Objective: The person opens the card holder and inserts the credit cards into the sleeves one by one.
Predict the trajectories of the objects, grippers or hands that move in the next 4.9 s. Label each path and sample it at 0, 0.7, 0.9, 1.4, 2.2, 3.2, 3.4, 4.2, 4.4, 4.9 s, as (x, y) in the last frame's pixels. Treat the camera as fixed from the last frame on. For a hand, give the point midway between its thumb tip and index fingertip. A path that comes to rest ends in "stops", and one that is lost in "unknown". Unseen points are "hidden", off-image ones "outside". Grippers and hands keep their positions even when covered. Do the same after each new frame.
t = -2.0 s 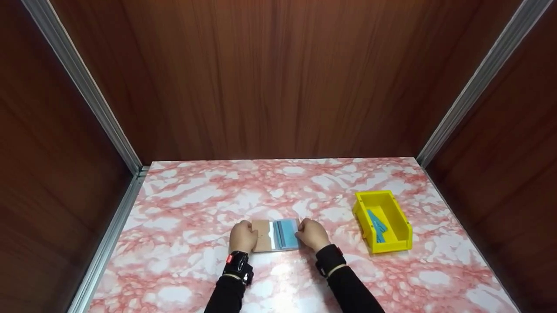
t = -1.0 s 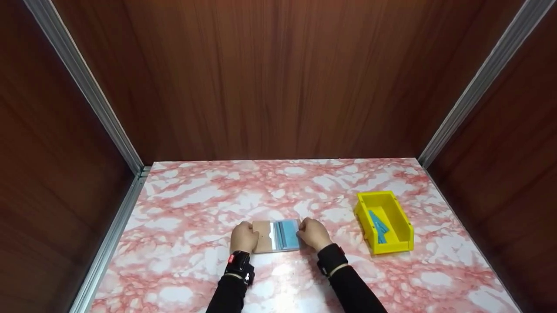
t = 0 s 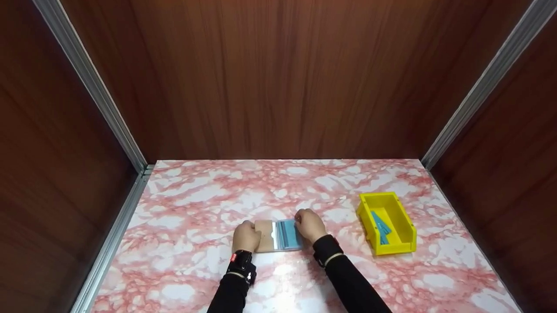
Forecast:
right hand: (301, 219) (298, 219) (299, 218) (298, 217) (295, 211) (281, 217) (279, 222) (281, 221) (290, 217) (320, 205)

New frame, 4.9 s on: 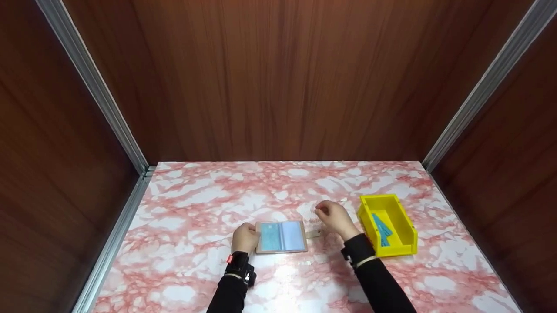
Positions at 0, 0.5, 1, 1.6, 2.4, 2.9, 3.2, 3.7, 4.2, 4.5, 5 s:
right hand: (321, 207) (352, 198) (375, 200) (386, 215) (389, 225) (388, 225) (389, 223) (388, 225) (387, 225) (388, 223) (394, 209)

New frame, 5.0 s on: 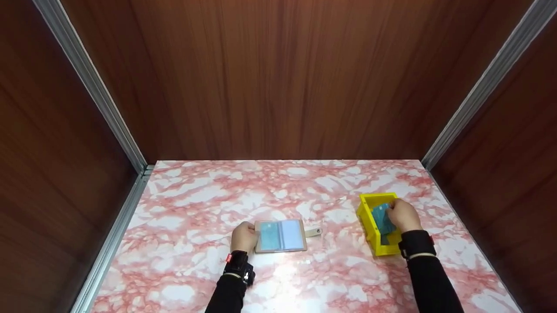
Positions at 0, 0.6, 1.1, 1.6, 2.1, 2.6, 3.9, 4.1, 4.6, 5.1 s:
teal credit card: (382, 217) (383, 202) (365, 198) (346, 201) (322, 211) (304, 220) (286, 233) stops
right hand: (394, 208) (394, 190) (377, 185) (356, 188) (330, 198) (313, 209) (296, 221) stops

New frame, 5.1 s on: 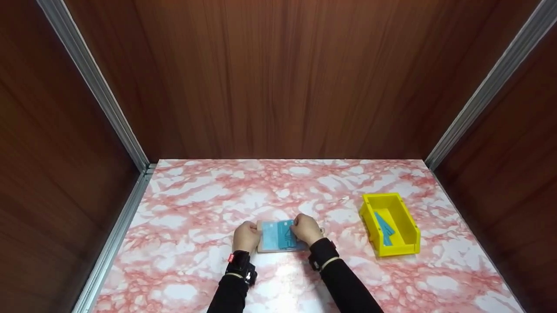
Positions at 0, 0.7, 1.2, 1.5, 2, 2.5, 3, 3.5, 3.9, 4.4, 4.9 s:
teal credit card: (287, 234) (288, 233) (287, 232) (286, 235) (281, 235) (275, 235) stops
right hand: (298, 224) (300, 224) (301, 222) (298, 225) (294, 225) (290, 225) (286, 223) (287, 222) (295, 218) (309, 212) (337, 205)

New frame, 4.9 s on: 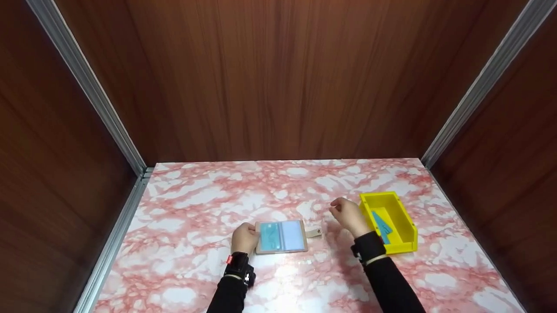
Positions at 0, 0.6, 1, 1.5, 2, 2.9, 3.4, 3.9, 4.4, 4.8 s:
right hand: (334, 205) (364, 200) (379, 201) (385, 211) (386, 218) (386, 222) (387, 221) stops

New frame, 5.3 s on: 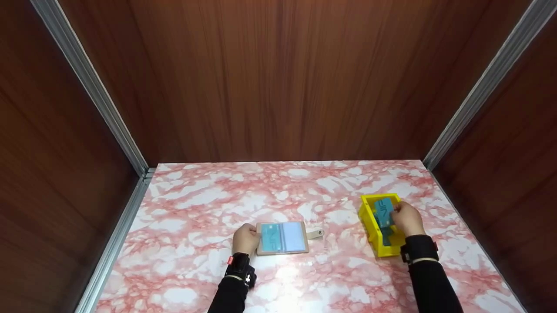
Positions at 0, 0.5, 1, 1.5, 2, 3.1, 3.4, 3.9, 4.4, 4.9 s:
teal credit card: (385, 212) (386, 199) (374, 196) (354, 198) (338, 202) (314, 215) (308, 218) (293, 222) (287, 224) (284, 225)
left hand: (263, 229) (263, 230) (262, 229) (262, 230) (262, 230) (262, 227) (263, 221) (277, 220) stops
right hand: (398, 210) (400, 197) (388, 192) (367, 195) (351, 199) (326, 211) (319, 214) (306, 218) (298, 220) (295, 221)

